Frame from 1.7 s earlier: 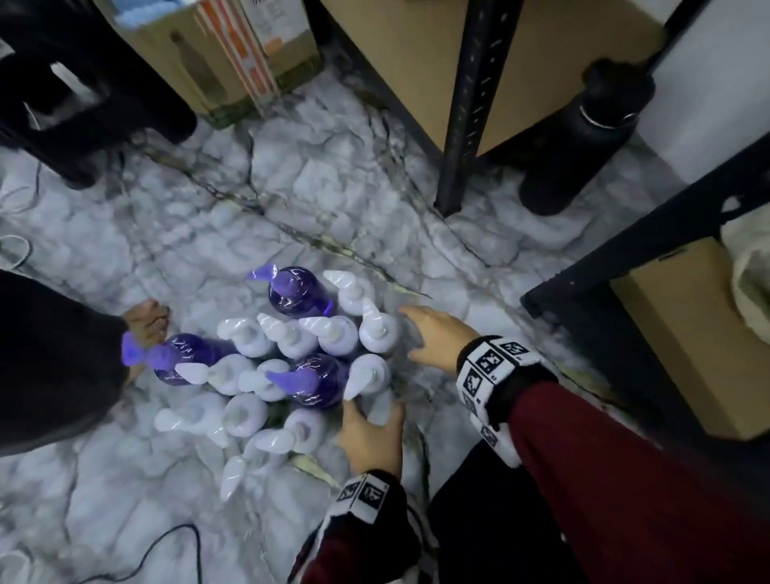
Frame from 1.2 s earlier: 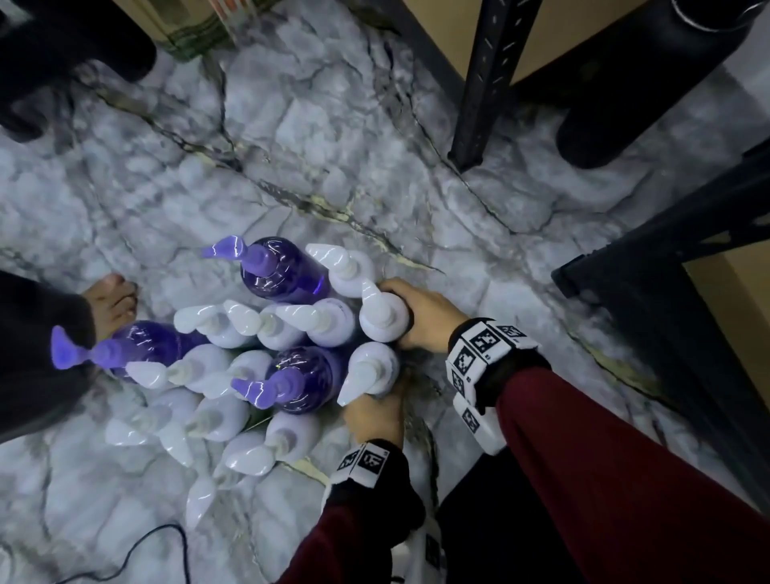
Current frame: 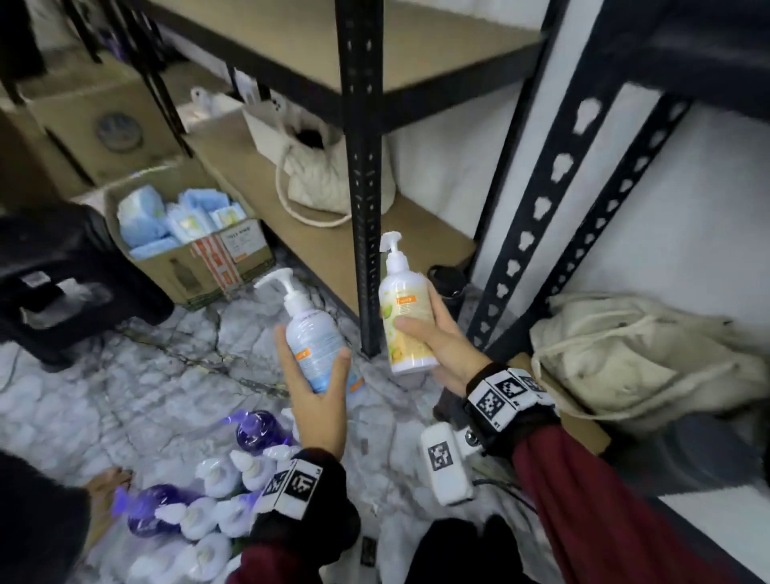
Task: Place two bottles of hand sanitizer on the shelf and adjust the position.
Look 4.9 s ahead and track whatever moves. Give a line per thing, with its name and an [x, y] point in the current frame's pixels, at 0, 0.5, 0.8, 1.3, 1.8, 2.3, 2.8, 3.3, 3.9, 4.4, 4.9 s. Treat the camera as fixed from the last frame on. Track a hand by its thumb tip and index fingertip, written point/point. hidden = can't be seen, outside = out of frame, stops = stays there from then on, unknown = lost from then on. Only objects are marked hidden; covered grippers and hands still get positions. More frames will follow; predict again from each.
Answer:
white pump bottle with orange label: [407, 318] [537, 95] hidden hidden hidden hidden hidden hidden hidden hidden hidden
white pump bottle with blue label: [318, 348] [237, 152] hidden hidden hidden hidden hidden hidden hidden hidden hidden
left hand: [340, 353]/[283, 324] [311, 147]/outside unknown
right hand: [391, 325]/[408, 275] [470, 126]/outside unknown

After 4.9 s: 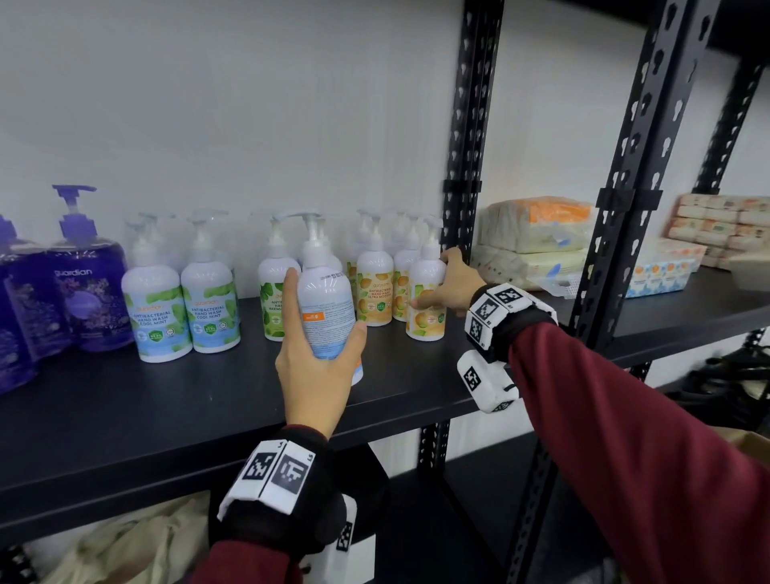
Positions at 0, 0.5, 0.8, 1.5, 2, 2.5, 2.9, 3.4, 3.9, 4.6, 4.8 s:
right hand: [413, 303]/[438, 262] [412, 298]/[434, 260] [427, 281]/[443, 252] [413, 292]/[437, 257] [414, 294]/[434, 259] [431, 331]/[448, 332] unknown

